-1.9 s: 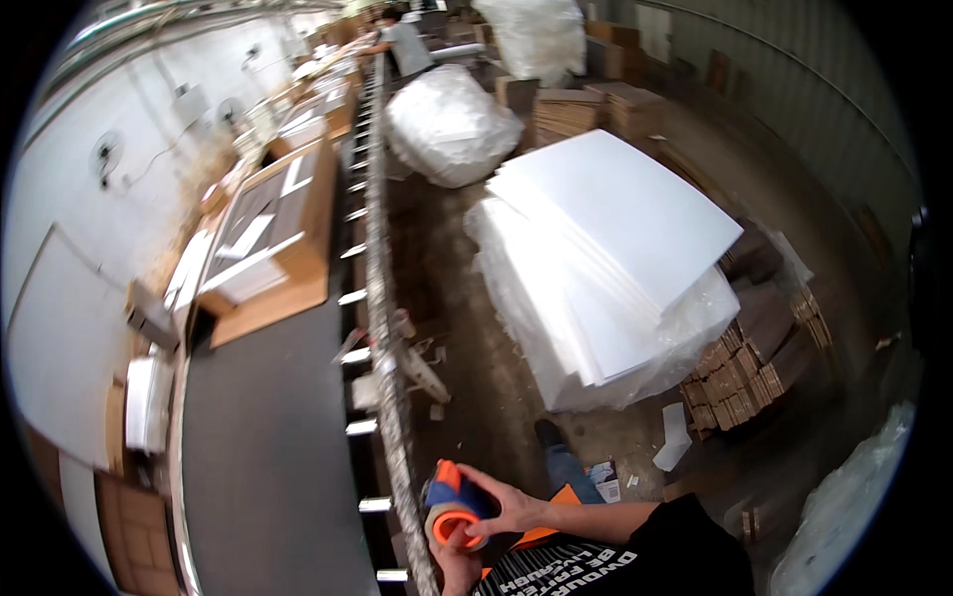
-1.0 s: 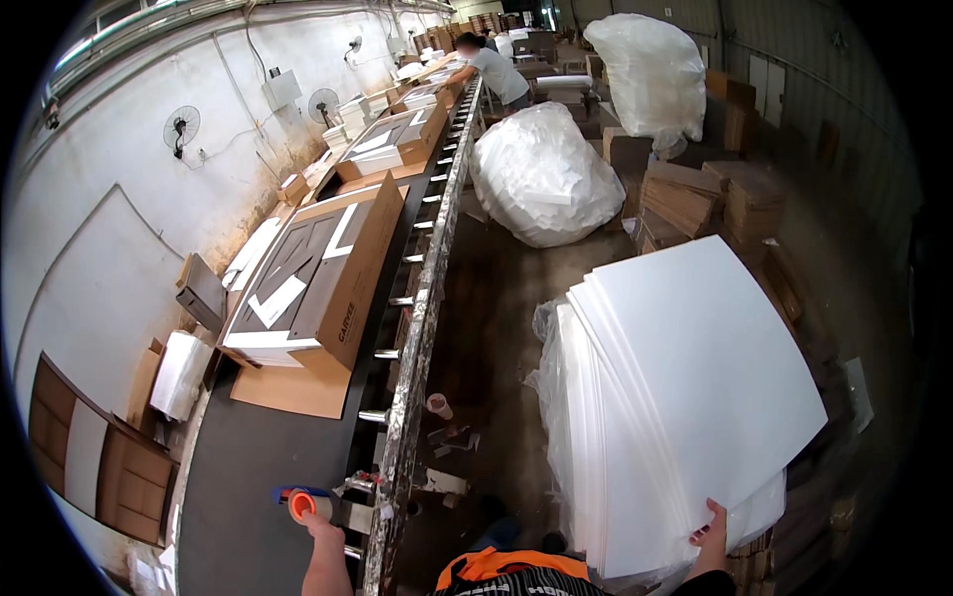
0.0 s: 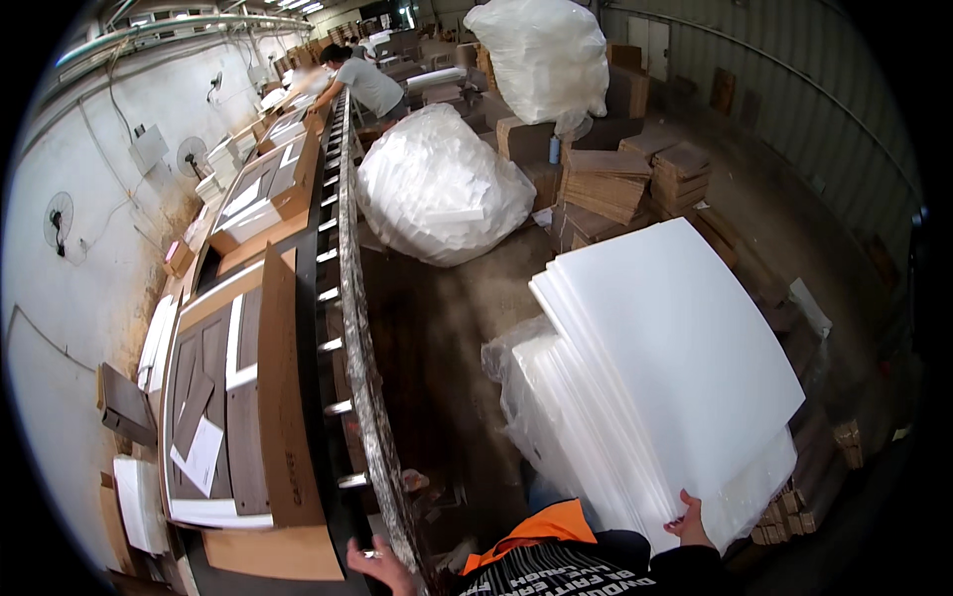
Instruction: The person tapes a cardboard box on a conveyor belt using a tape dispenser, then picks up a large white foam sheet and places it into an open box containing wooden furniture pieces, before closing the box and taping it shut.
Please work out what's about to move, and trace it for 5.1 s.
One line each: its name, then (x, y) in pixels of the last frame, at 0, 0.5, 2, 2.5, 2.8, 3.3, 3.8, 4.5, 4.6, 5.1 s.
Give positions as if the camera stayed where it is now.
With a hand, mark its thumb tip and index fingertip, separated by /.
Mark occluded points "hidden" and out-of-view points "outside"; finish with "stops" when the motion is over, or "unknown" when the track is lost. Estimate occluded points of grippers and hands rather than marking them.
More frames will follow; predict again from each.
large white foam sheet: (681, 346) (682, 345) (448, 149) (250, 197) (208, 214) (126, 263) (121, 377) (214, 411) (218, 417) (212, 432)
bunch of white foam sheets: (649, 365) (648, 353) (407, 159) (240, 220) (197, 223) hidden hidden hidden hidden (126, 412)
left hand: (377, 540)/(355, 542) (591, 399)/(563, 387) (425, 335)/(417, 296) (291, 388)/(271, 349) (236, 425)/(237, 410) unknown
right hand: (683, 493)/(678, 500) (678, 518)/(684, 518) (778, 350)/(810, 334) (571, 128)/(581, 99) (419, 122)/(418, 112) (250, 75)/(253, 61) (190, 293)/(173, 305) (275, 333)/(267, 348) (273, 344)/(270, 354) (260, 256)/(253, 236)

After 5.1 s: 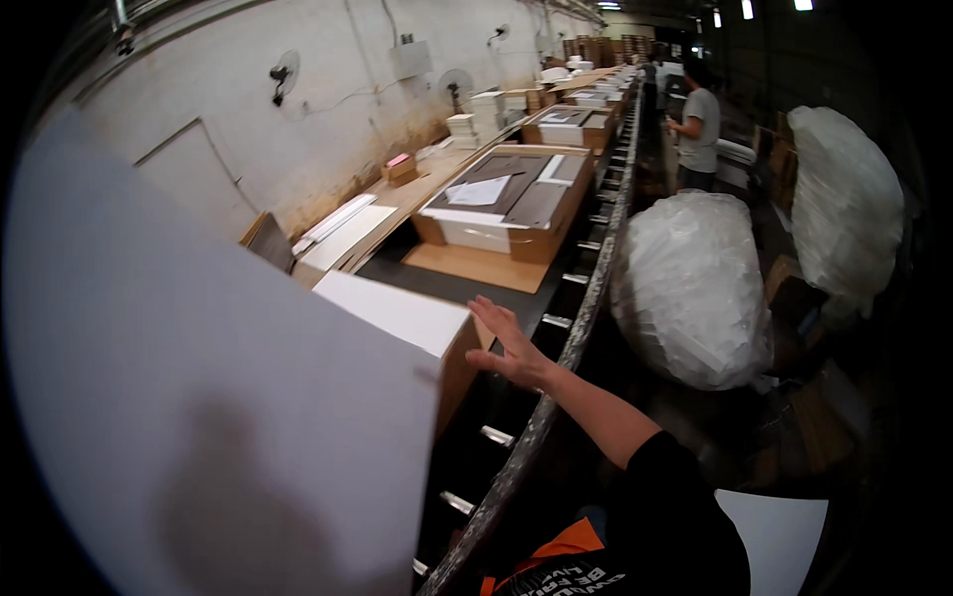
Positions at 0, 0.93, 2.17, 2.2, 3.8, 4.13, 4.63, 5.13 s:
orange and blue tape dispenser: outside outside outside outside outside outside (471, 445) (513, 311)
large white foam sheet: (399, 310) (399, 310) (399, 310) (399, 310) (399, 310) (399, 310) (399, 310) (320, 390)
bunch of white foam sheets: (209, 380) (578, 229) hidden hidden (542, 170) stops
left hand: (195, 573)/(190, 566) (431, 294)/(412, 287) (598, 527)/(590, 531) (596, 539)/(589, 543) outside outside (457, 518)/(446, 498) (366, 540)/(343, 510)
right hand: (471, 357)/(475, 304) (700, 310)/(695, 299) (566, 423)/(556, 422) (562, 430)/(553, 429) (498, 575)/(492, 573) (434, 577)/(418, 554) (483, 447)/(481, 435) (499, 337)/(511, 307)

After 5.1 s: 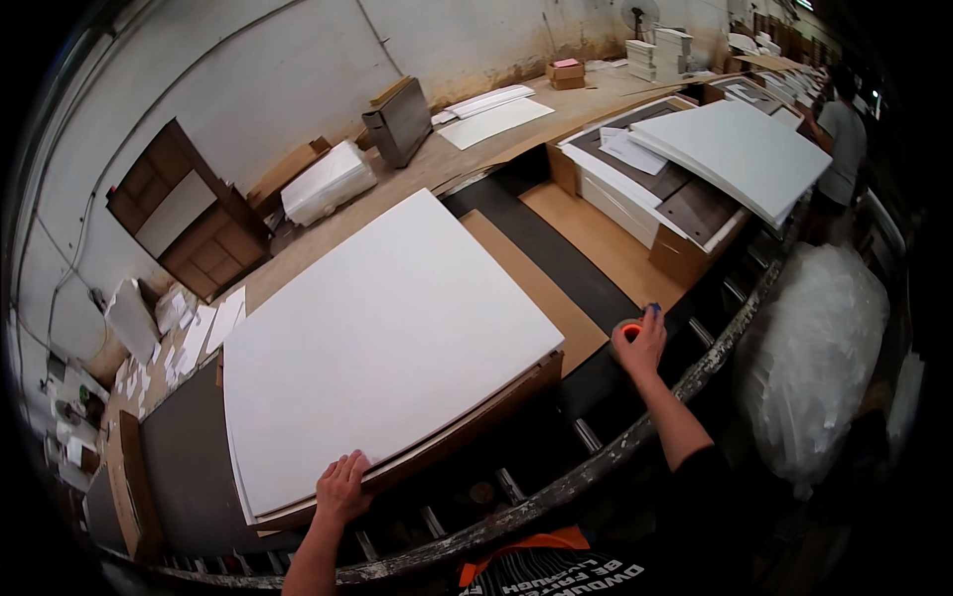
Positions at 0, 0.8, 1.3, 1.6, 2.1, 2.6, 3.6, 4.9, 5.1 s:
orange and blue tape dispenser: (636, 331) (555, 388) stops
large white foam sheet: (380, 343) (349, 368) (346, 380) (346, 381) (358, 378) (354, 366) (355, 379) (351, 393) (354, 395)
left hand: (372, 492)/(362, 460) (390, 491)/(354, 437) (254, 504)/(253, 514) (246, 507)/(250, 519) (242, 510)/(228, 520) (233, 494)/(243, 509) (250, 511)/(233, 502) (229, 512)/(223, 509) (241, 508)/(219, 495)
right hand: (606, 344)/(634, 314) (510, 328)/(536, 276) (516, 312)/(549, 283) (513, 319)/(540, 290) (470, 354)/(506, 313) (525, 308)/(537, 289) (479, 357)/(503, 322) (484, 372)/(491, 333) (445, 450)/(448, 393)

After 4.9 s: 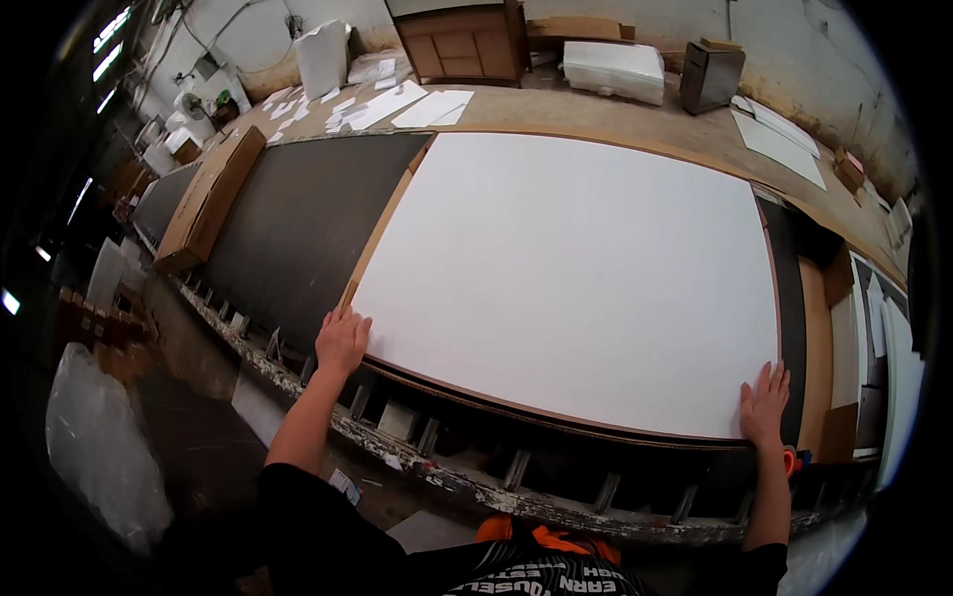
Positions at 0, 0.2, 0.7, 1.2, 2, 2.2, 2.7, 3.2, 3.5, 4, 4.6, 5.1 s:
large white foam sheet: (578, 280) (582, 288) (586, 292) (555, 292) (555, 292) (555, 292) (555, 292) (555, 292) hidden hidden hidden hidden
GARVEE cardboard box with furniture panels: (573, 295) (573, 295) (573, 295) (573, 295) (554, 242) (558, 225) (547, 283) (556, 261) (573, 277) (578, 274) (584, 284) (580, 287)
left hand: (368, 319)/(357, 307) (397, 329)/(373, 294) (515, 368)/(497, 316) (653, 436)/(659, 393) (659, 434)/(667, 395) (656, 430)/(665, 390) (657, 410)/(667, 371) (689, 494)/(726, 476) (577, 422)/(624, 341) (558, 414)/(607, 360) (560, 406)/(606, 366) (627, 433)/(679, 391)
right hand: (747, 394)/(772, 368) (710, 448)/(740, 399) (674, 428)/(708, 371) (785, 222)/(778, 231) (759, 169)/(761, 171) (773, 179)/(779, 176) (782, 298)/(788, 273) (726, 420)/(741, 398) (701, 430)/(712, 408) (680, 460)/(713, 437) (714, 406)/(723, 395) (709, 431)/(716, 417)

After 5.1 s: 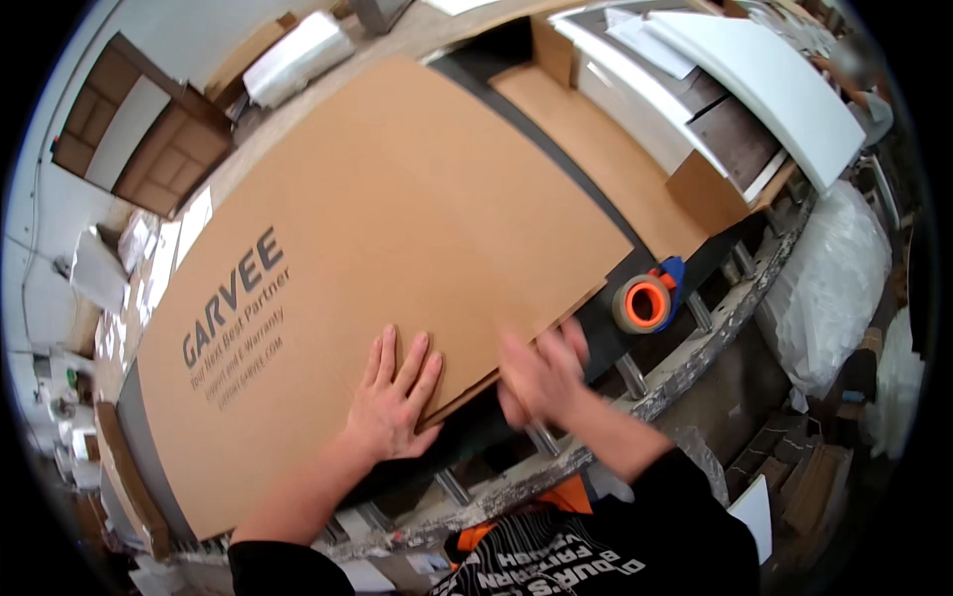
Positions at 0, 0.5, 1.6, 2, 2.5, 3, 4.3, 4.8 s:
orange and blue tape dispenser: (648, 299) (648, 299) (475, 362) (473, 376) (451, 455) (386, 463) (262, 516) (293, 533)
GARVEE cardboard box with furniture panels: (365, 291) (375, 288) (310, 278) (306, 311) (265, 361) (242, 390) (215, 429) (214, 429)
left hand: (435, 432)/(438, 363) (426, 414)/(426, 352) (417, 398)/(419, 362) (416, 399)/(419, 363) (327, 461)/(305, 416) (336, 463)/(321, 430) (260, 503)/(234, 489) (271, 505)/(230, 467)
right hand: (499, 377)/(497, 356) (514, 333)/(518, 312) (492, 385)/(495, 365) (481, 410)/(487, 391) (435, 484)/(432, 452) (373, 487)/(383, 461) (257, 538)/(264, 526) (279, 543)/(282, 526)

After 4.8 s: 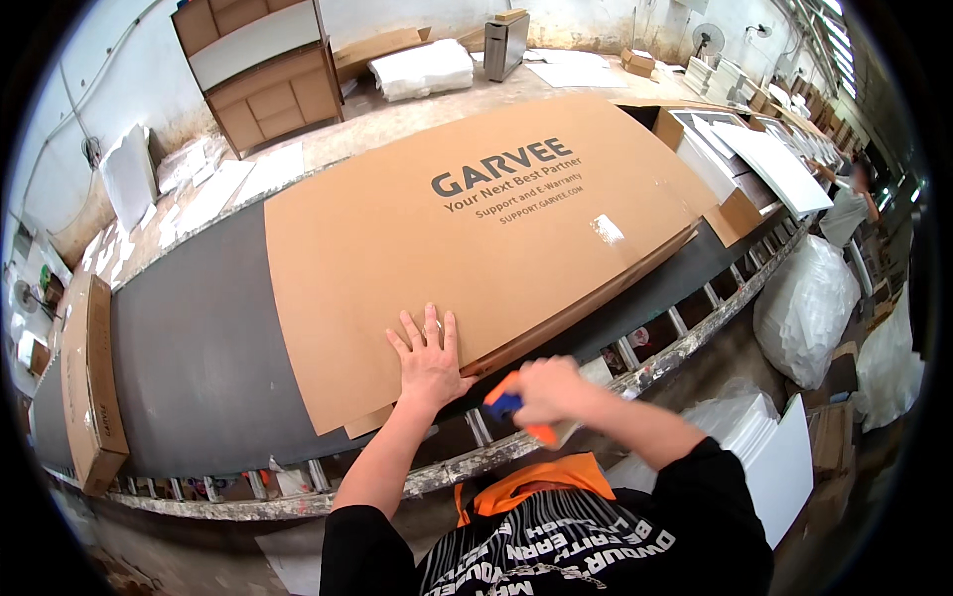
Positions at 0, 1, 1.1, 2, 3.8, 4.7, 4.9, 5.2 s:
orange and blue tape dispenser: (517, 405) (552, 376) (579, 369) (628, 293) (699, 225) (623, 202) stops
GARVEE cardboard box with furniture panels: (474, 250) (470, 246) (480, 245) (500, 241) (556, 210) (468, 237) (468, 237) (456, 238)
left hand: (471, 381)/(441, 317) (452, 385)/(421, 326) (467, 381)/(431, 334) (352, 414)/(348, 425) (652, 257)/(628, 217) (544, 346)/(486, 285) (456, 400)/(388, 335) (400, 422)/(348, 376)
right hand: (518, 406)/(514, 389) (565, 400)/(549, 366) (596, 395)/(577, 360) (656, 297)/(631, 298) (708, 241)/(698, 234) (629, 195)/(612, 192) (644, 204)/(647, 201) (666, 227)/(676, 235)

